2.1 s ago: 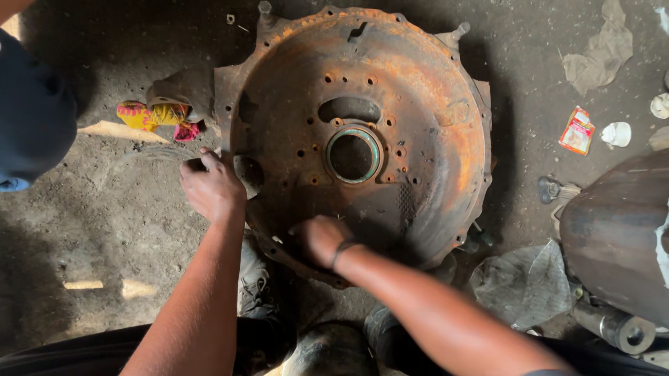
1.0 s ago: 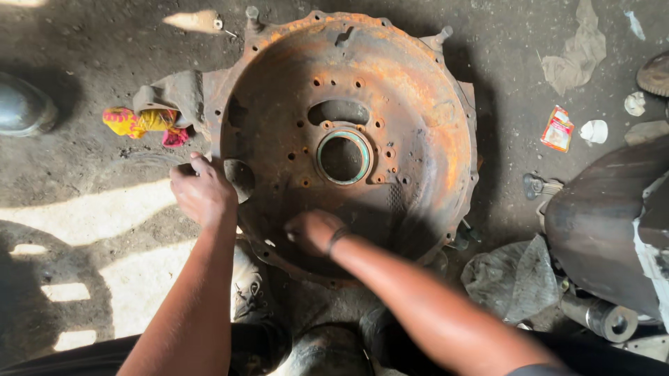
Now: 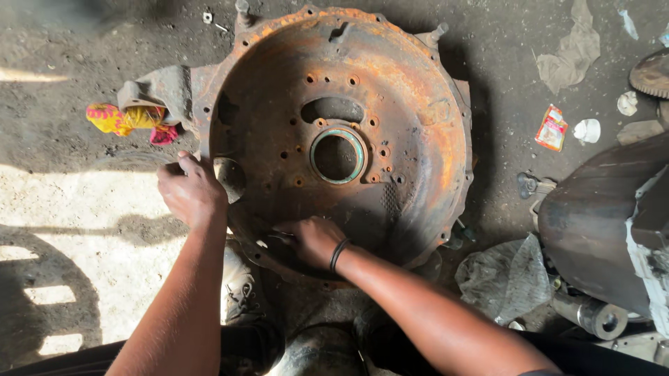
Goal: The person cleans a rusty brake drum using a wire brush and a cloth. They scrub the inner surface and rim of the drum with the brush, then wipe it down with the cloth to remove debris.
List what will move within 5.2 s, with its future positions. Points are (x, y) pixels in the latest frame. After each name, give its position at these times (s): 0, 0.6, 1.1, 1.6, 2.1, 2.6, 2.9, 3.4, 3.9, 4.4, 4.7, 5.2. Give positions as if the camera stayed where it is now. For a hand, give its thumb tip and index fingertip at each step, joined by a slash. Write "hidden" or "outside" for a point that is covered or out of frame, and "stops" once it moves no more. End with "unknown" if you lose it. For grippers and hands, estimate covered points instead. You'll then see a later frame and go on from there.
wire brush: (280, 235) (276, 240) (291, 223) (280, 236) (272, 238) (275, 231) (273, 231) (264, 228) (265, 212) (282, 233) (285, 204) (282, 207)
left hand: (184, 154)/(186, 173) (182, 153)/(182, 171) (183, 155)/(184, 173) (183, 154)/(187, 172) (184, 154)/(189, 172) (183, 154)/(187, 173) (182, 154)/(187, 173) (181, 152)/(187, 172) (180, 154)/(182, 171) (177, 152)/(177, 169) stops
right hand: (290, 241)/(279, 232) (281, 242)/(267, 238) (295, 233)/(282, 232) (291, 238)/(281, 234) (273, 238)/(266, 230) (287, 234)/(277, 229) (284, 240)/(274, 237) (274, 231)/(265, 225) (274, 216)/(269, 219) (284, 235)/(281, 234) (293, 213)/(295, 218) (294, 216)/(295, 218)

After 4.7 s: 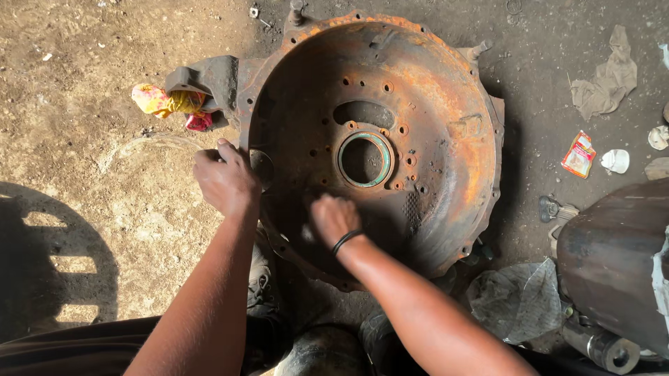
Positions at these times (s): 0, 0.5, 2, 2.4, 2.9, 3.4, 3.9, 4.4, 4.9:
wire brush: (311, 203) (308, 205) (311, 202) (320, 192) (310, 207) (323, 201) (341, 184) (350, 193) hidden
left hand: (222, 141)/(218, 158) (220, 141)/(214, 158) (221, 140)/(215, 157) (221, 139)/(212, 155) (221, 139)/(212, 153) (220, 142)/(213, 156) (220, 140)/(214, 158) (228, 139)/(222, 156) (247, 150)/(215, 151)
right hand: (319, 212)/(320, 218) (319, 216)/(319, 218) (327, 212)/(328, 218) (327, 203)/(330, 210) (326, 201)/(328, 209) (333, 203)/(335, 207) (351, 193)/(343, 187) (355, 199)/(350, 190) (527, 209)/(527, 208)

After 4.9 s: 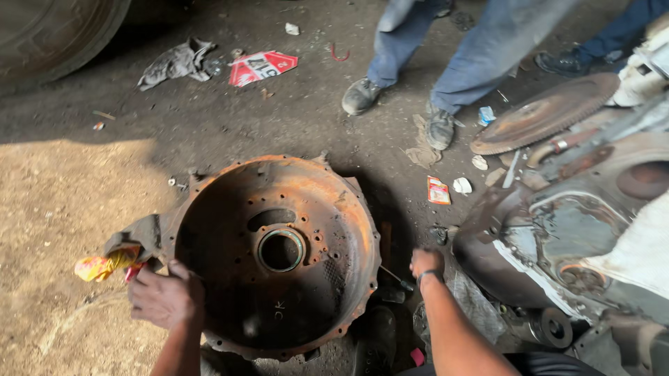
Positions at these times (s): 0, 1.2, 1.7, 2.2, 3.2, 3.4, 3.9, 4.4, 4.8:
rusty brake drum: (274, 254) (271, 246) (283, 250) (296, 254) (296, 250) stops
yellow and pink cloth: (109, 266) (109, 266) (109, 266) (109, 266) (134, 250) (135, 253) (143, 258) (152, 249) (151, 250)
wire brush: hidden (396, 195) (402, 200) (409, 214) (398, 242) stops
left hand: (176, 264)/(149, 272) (286, 264)/(261, 249) (296, 295)/(261, 262) (281, 278)/(268, 267) (149, 249)/(131, 244) (144, 253)/(139, 256) (118, 248)/(124, 249) (132, 248)/(139, 246) (134, 249)/(131, 256)
right hand: (414, 248)/(414, 247) (388, 246)/(395, 248) (388, 223)/(392, 213) (418, 217)/(418, 217) (366, 236)/(387, 253) (364, 237)/(385, 252) stops

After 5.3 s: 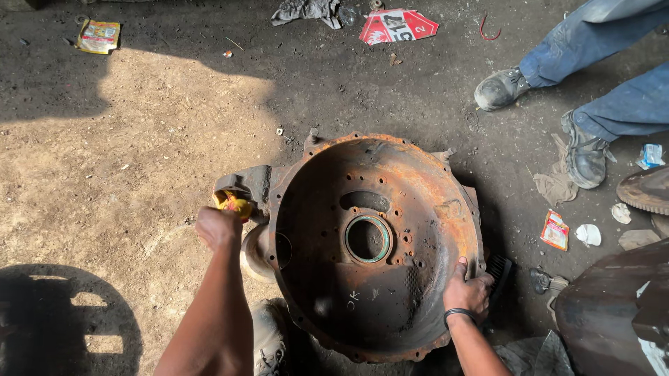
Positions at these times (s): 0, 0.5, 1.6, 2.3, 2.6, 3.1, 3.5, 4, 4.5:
rusty brake drum: (376, 247) (378, 245) (371, 238) (367, 240) (365, 235) (374, 254) stops
yellow and pink cloth: (232, 205) (235, 209) (231, 198) (226, 201) (228, 170) (463, 220) (479, 248) (402, 292) (310, 279)
left hand: (228, 216)/(226, 221) (231, 223)/(226, 222) (231, 212)/(222, 218) (224, 208)/(222, 204) (238, 166)/(227, 144) (460, 187)/(459, 174) (463, 256)/(467, 240) (342, 217)/(322, 206) (300, 219)/(269, 196)
right hand: (462, 259)/(483, 280) (460, 259)/(481, 280) (459, 258)/(480, 276) (459, 257)/(481, 276) (465, 255)/(484, 270) (504, 256)/(480, 216) (534, 251)/(508, 233) (416, 298)/(409, 282) (309, 310)/(303, 296)

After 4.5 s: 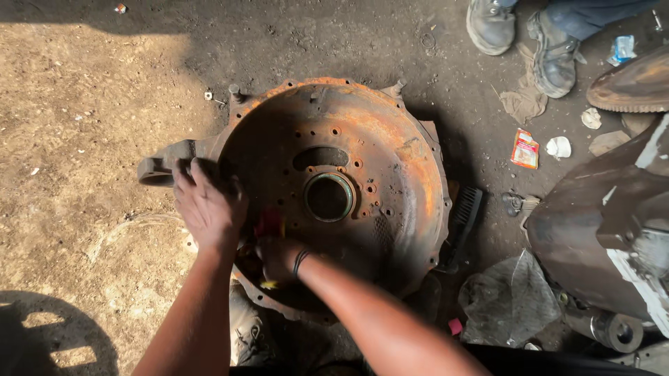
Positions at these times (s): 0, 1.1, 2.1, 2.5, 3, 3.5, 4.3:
yellow and pink cloth: (268, 235) (328, 276) (390, 179) (394, 214) (403, 185) (403, 178) (343, 152)
left hand: (233, 176)/(189, 158) (234, 174)/(187, 153) (235, 180)/(187, 156) (234, 181)/(187, 156) (236, 182)/(188, 157) (240, 185)/(186, 159) (242, 188)/(192, 162)
right hand: (270, 265)/(263, 253) (345, 284)/(345, 279) (405, 197)/(406, 195) (383, 255)/(388, 249) (403, 215)/(411, 203) (400, 193)/(409, 185) (351, 162)/(355, 147)

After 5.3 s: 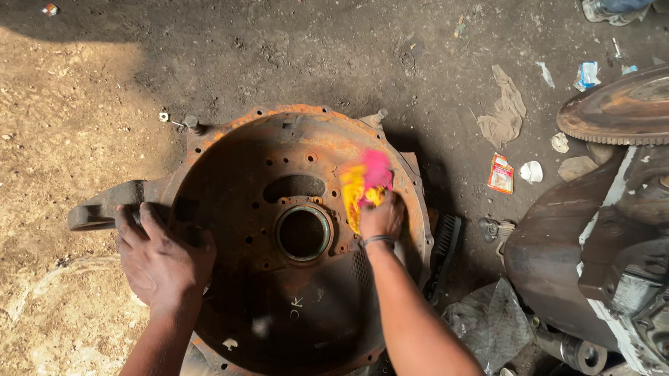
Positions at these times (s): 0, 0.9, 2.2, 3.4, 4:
yellow and pink cloth: (365, 184) (298, 181) (287, 168) (355, 180) (272, 167)
left hand: (205, 234)/(139, 205) (203, 235)/(138, 207) (206, 232)/(138, 206) (215, 229)/(155, 210) (223, 233)/(158, 202)
right hand: (360, 198)/(375, 187) (303, 202)/(301, 181) (319, 176)/(315, 157) (377, 208)/(380, 195) (298, 185)/(292, 173)

